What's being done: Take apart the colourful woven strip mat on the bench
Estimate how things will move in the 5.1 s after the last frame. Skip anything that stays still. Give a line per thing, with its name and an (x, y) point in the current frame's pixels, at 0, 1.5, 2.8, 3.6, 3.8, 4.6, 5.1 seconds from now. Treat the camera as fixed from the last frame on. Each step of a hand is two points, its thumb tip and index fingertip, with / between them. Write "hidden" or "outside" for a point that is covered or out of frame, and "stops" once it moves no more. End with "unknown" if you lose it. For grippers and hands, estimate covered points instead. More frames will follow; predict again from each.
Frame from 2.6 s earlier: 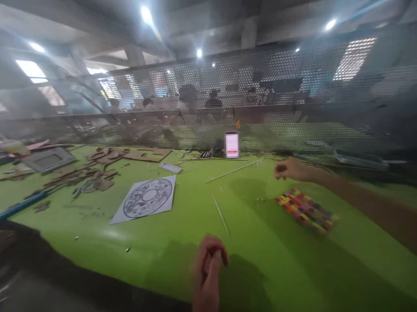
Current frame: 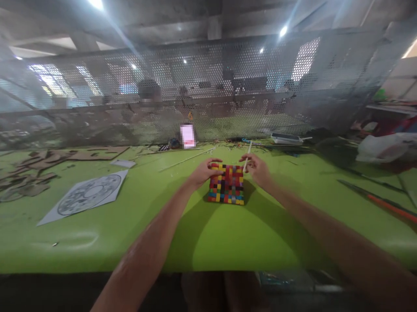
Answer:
colourful woven strip mat: (227, 185) (220, 173) stops
short thin white stick: (248, 157) (236, 169) (235, 168) (235, 169) (236, 169) (245, 160) (244, 160)
left hand: (224, 172)/(222, 163) (220, 164)/(217, 163) (223, 165)/(221, 162) (223, 165)/(222, 159) (223, 166)/(223, 159) (221, 166)/(223, 160) (220, 164)/(220, 161)
right hand: (242, 165)/(241, 160) (238, 167)/(240, 171) (239, 167)/(235, 167) (239, 167)/(234, 169) (239, 166)/(237, 167) (253, 146)/(253, 154) (251, 148)/(252, 154)

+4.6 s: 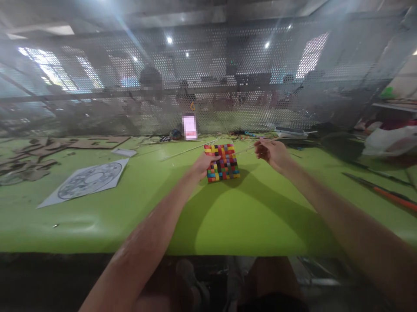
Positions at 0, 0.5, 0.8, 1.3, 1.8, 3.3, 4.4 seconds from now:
colourful woven strip mat: (222, 163) (222, 162) (225, 167) (231, 176) (227, 167) (228, 171) (228, 171)
left hand: (224, 156)/(225, 151) (222, 155)/(223, 152) (228, 160)/(227, 158) (228, 166)/(226, 159) (224, 158)/(220, 150) (227, 161)/(229, 156) (227, 162)/(228, 158)
right hand: (257, 137)/(257, 145) (255, 139)/(255, 145) (264, 133)/(265, 140) (252, 150)/(252, 153) (246, 155)/(245, 156) (241, 160)/(238, 160) (240, 160)/(238, 160)

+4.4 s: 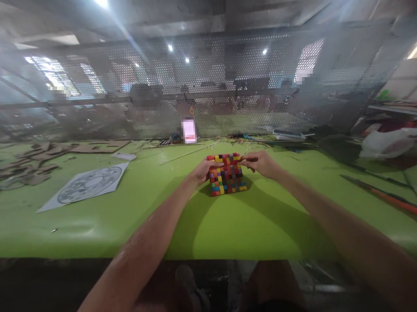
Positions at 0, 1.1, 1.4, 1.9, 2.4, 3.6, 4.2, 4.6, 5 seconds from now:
right hand: (238, 163)/(236, 163) (238, 165)/(237, 167) (239, 164)/(235, 164) (240, 164)/(235, 163) (240, 164)/(237, 165) (242, 164)/(242, 165) (240, 163)/(244, 166) (239, 163)/(244, 166) (239, 161)/(241, 164)

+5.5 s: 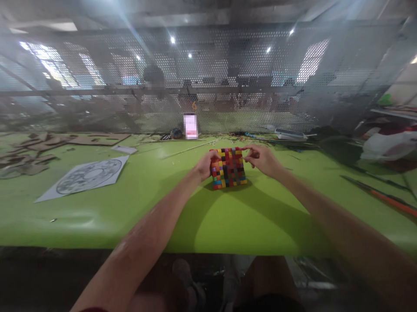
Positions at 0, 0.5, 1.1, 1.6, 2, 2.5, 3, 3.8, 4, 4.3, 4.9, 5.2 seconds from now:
left hand: (220, 157)/(218, 156) (222, 159)/(223, 157) (224, 160)/(226, 157) (224, 159)/(224, 156) (223, 159)/(229, 153) (224, 160)/(230, 156) (225, 159)/(226, 155) (227, 155)/(229, 151) (227, 154)/(229, 150) (230, 154)/(231, 148) (228, 154)/(229, 149) (232, 151)/(232, 146)

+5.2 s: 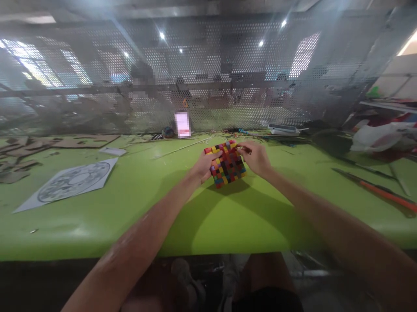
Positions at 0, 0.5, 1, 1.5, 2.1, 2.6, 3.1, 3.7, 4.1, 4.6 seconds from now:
left hand: (225, 148)/(225, 143) (226, 150)/(227, 145) (225, 148)/(226, 145) (226, 154)/(227, 147) (217, 147)/(215, 142) (224, 153)/(229, 148) (226, 150)/(229, 147) (228, 152)/(231, 148) (225, 152)/(230, 147) (230, 152)/(231, 151)
right hand: (236, 148)/(234, 147) (234, 149)/(239, 153) (234, 151)/(240, 153) (232, 151)/(238, 148) (233, 151)/(235, 155) (240, 145)/(231, 142) (241, 144)/(235, 146) (240, 145)/(234, 149) stops

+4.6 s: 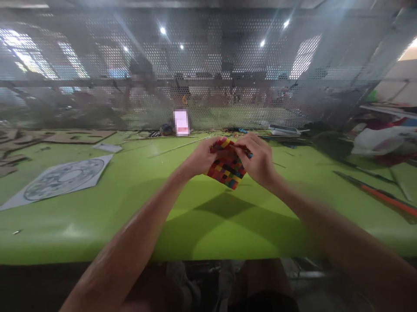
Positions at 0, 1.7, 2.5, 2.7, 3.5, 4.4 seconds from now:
colourful woven strip mat: (227, 164) (225, 179) (219, 165) (216, 160) (217, 162) (223, 163)
left hand: (230, 152)/(231, 151) (229, 166)/(229, 167) (219, 155)/(214, 149) (220, 145)/(217, 150) (217, 147)/(218, 147) (224, 148)/(224, 152)
right hand: (237, 146)/(235, 151) (236, 160)/(242, 161) (241, 156)/(248, 157) (239, 153)/(245, 155) (237, 156)/(241, 156) (233, 156)/(232, 145)

